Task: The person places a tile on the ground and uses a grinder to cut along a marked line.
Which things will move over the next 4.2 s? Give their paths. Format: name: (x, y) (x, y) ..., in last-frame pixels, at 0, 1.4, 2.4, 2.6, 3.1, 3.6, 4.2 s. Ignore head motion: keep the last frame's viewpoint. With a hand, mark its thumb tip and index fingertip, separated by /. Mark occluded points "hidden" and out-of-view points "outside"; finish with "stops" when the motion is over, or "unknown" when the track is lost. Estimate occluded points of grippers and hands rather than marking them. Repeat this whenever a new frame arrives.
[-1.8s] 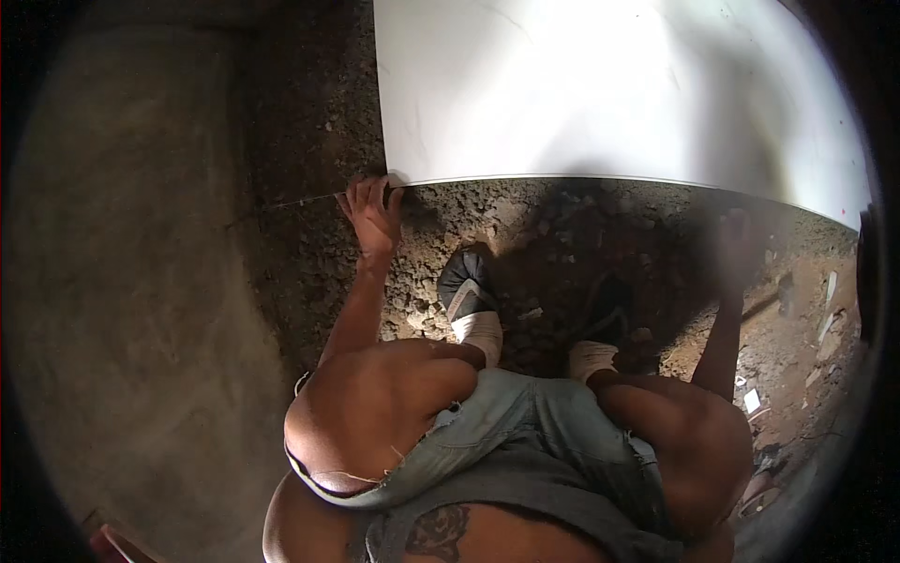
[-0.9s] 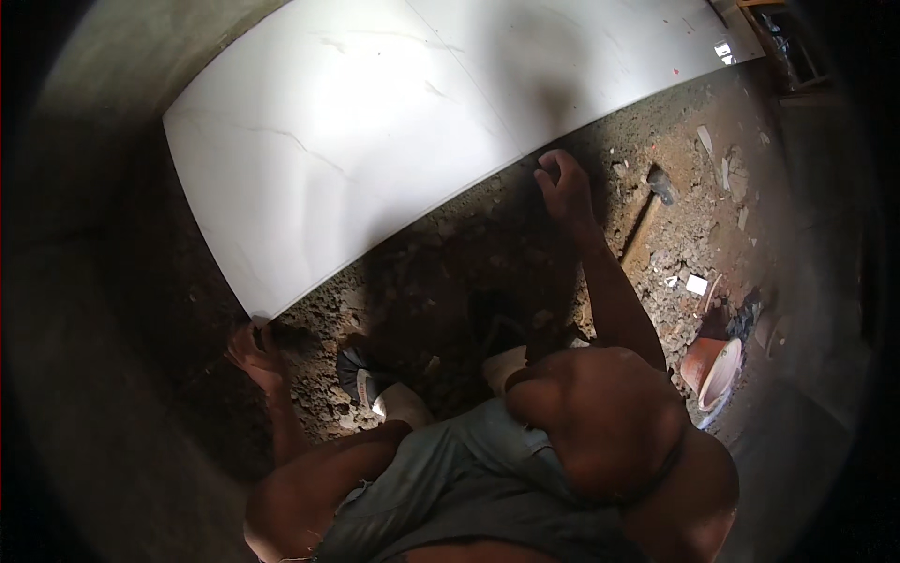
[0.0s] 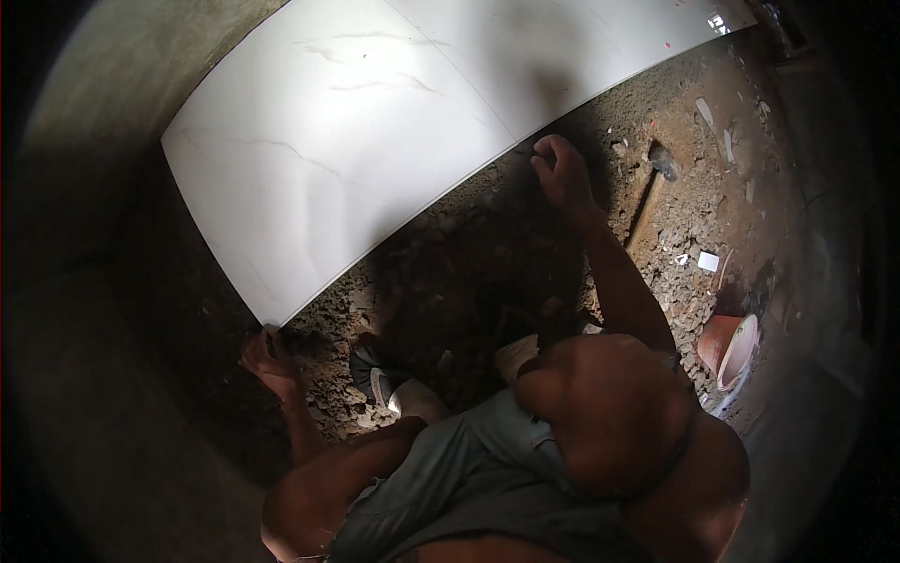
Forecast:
large white marble-pattern tile: (339, 141) (339, 141) (335, 143) (341, 142) (341, 126) (320, 129) (329, 131)
left hand: (275, 333)/(266, 328) (281, 329)/(271, 326) (278, 330)/(257, 327) (272, 329)/(261, 326) (266, 318)/(266, 314) (265, 312)/(269, 323) (221, 296)/(239, 288)
right hand: (536, 153)/(540, 144) (541, 154)/(544, 148) (533, 135)/(528, 123) (537, 134)/(533, 127) (543, 129)/(546, 141) (520, 132)/(526, 142) (536, 90)/(518, 101)

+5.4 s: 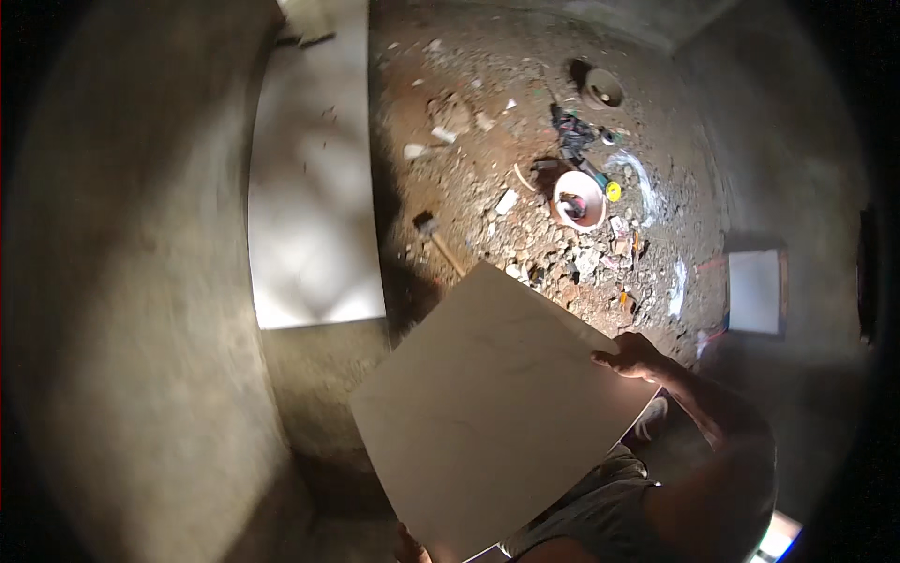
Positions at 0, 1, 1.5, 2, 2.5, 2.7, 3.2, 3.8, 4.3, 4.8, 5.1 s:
large white marble-pattern tile: (492, 404) (543, 86) (566, 67) (563, 122) (553, 198) (549, 197) (544, 213) (546, 211) (547, 205) (553, 206) (558, 214)
teal angle grinder with yellow disc: (600, 180) (600, 180) (600, 180) (600, 180) hidden hidden hidden hidden hidden (600, 149) (592, 120)
left hand: (404, 519)/(406, 516) (459, 2)/(425, 3) (543, 10)/outside (611, 97)/(595, 82) (636, 203)/(631, 194) (628, 215)/(626, 208) (591, 181)/(610, 175) (566, 164)/(569, 169) (567, 181)/(557, 187) (578, 147)/(581, 150) (567, 110)/(569, 110)
right hand: (591, 354)/(617, 352) (622, 174)/(600, 196) (569, 127)/(537, 128) (449, 100)/(427, 90) (487, 146)/(482, 143) (498, 146)/(491, 146) (497, 146)/(491, 144) (492, 169)/(489, 164) (492, 170)/(476, 170) (492, 159)/(472, 164) (482, 140)/(457, 148)

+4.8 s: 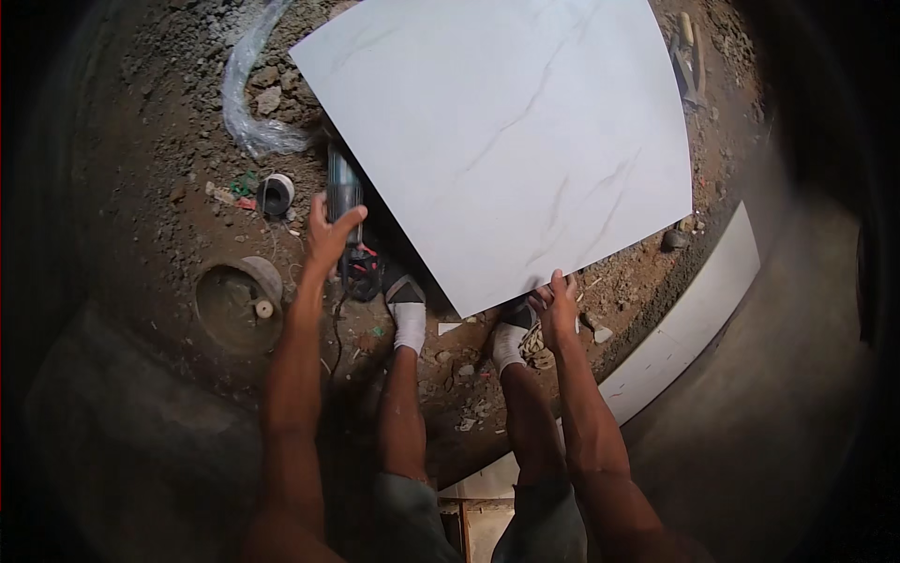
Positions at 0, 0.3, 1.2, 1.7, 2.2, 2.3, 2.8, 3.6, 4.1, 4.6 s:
large white marble-pattern tile: (509, 127) (507, 105) stops
teal angle grinder with yellow disc: (342, 190) (332, 270) (602, 443) (727, 382) (755, 205) (733, 175) outside outside stops
left hand: (366, 206)/(347, 191) (357, 297)/(336, 286) (556, 517)/(542, 484) (698, 461)/(681, 420) (714, 262)/(712, 283) (693, 228)/(680, 253) (501, 100)/(459, 77) (499, 101)/(450, 87) unknown
right hand: (559, 269)/(563, 268) (558, 306)/(572, 302) (567, 475)/(561, 440) (751, 377)/(713, 368) (761, 253)/(730, 227) (742, 222)/(724, 194) (633, 19)/(638, 6) outside stops

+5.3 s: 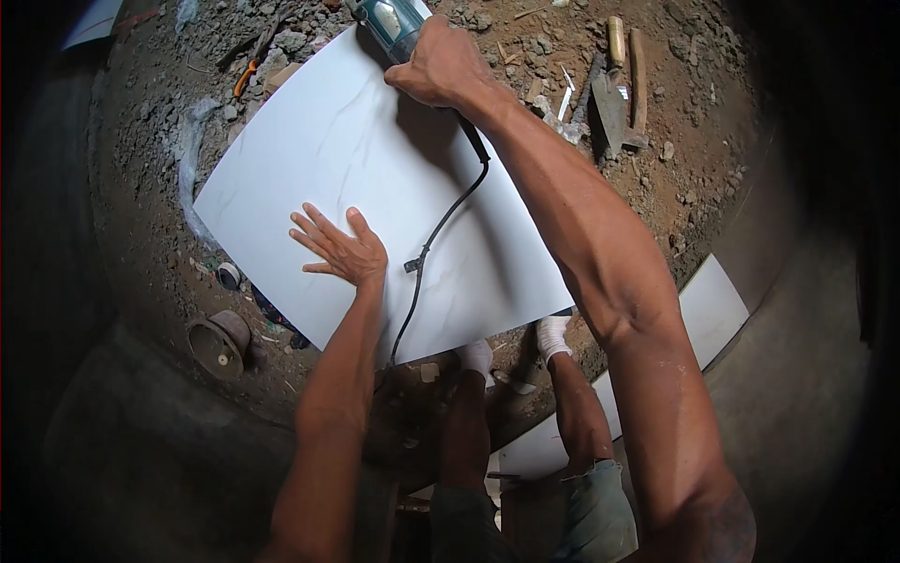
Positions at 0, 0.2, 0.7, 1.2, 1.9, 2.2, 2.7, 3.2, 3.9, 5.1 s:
teal angle grinder with yellow disc: (394, 21) (393, 21) (394, 23) (395, 23) (395, 28) (395, 28) (396, 31) (398, 34) (398, 37) (404, 45)
right hand: (398, 71)/(439, 36) (397, 71)/(436, 36) (406, 66)/(435, 46) (408, 64)/(436, 44) (406, 64)/(436, 44) (409, 67)/(436, 48) (411, 68)/(437, 54) (409, 67)/(442, 40) (412, 67)/(443, 42) (420, 74)/(445, 59)

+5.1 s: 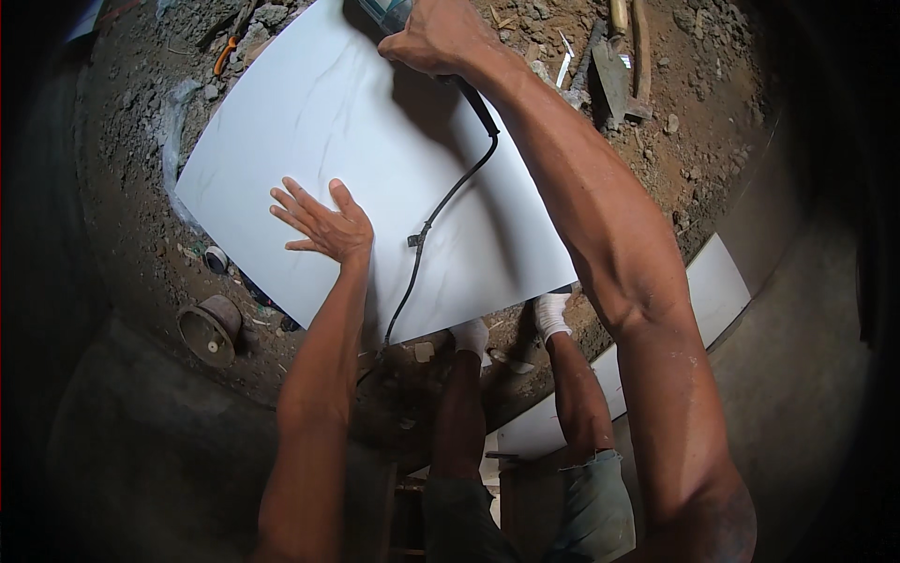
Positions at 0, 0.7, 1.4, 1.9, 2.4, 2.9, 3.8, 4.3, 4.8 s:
teal angle grinder with yellow disc: (388, 7) (390, 11) (389, 14) (387, 12) (389, 15) (392, 18) (398, 24) stops
right hand: (406, 35)/(433, 21) (407, 39)/(431, 29) (407, 42)/(432, 32) (398, 36)/(431, 20) (406, 40)/(432, 26) (408, 43)/(431, 33) (413, 50)/(439, 41) (414, 53)/(440, 44) (418, 56)/(442, 49)

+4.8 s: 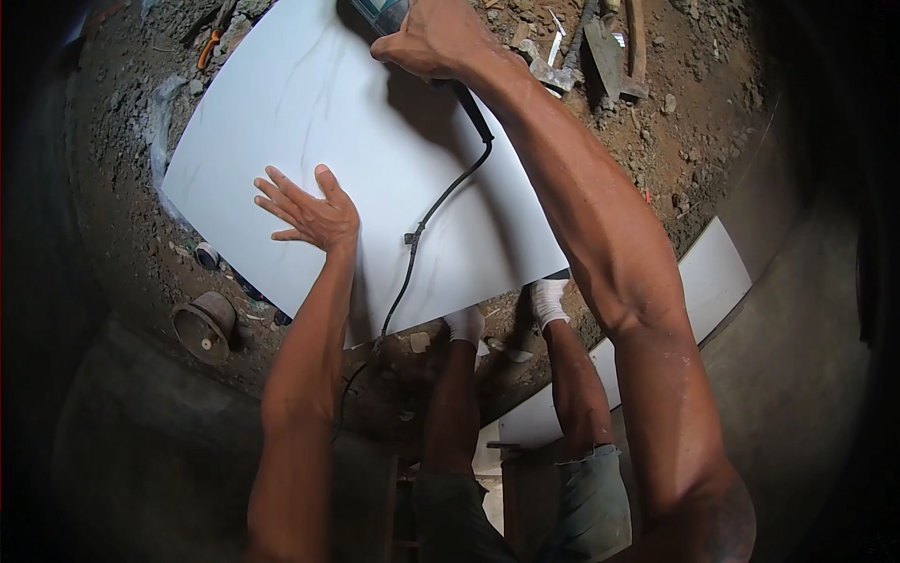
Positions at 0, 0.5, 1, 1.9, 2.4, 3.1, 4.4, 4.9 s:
teal angle grinder with yellow disc: (381, 8) (376, 2) (382, 8) (387, 15) (389, 15) (393, 20) (402, 29) (404, 32)
right hand: (400, 34)/(425, 27) (390, 27)/(420, 16) (399, 34)/(426, 23) (402, 42)/(432, 29) (405, 45)/(432, 32) (413, 54)/(441, 38) (420, 67)/(441, 47) (420, 73)/(443, 47)

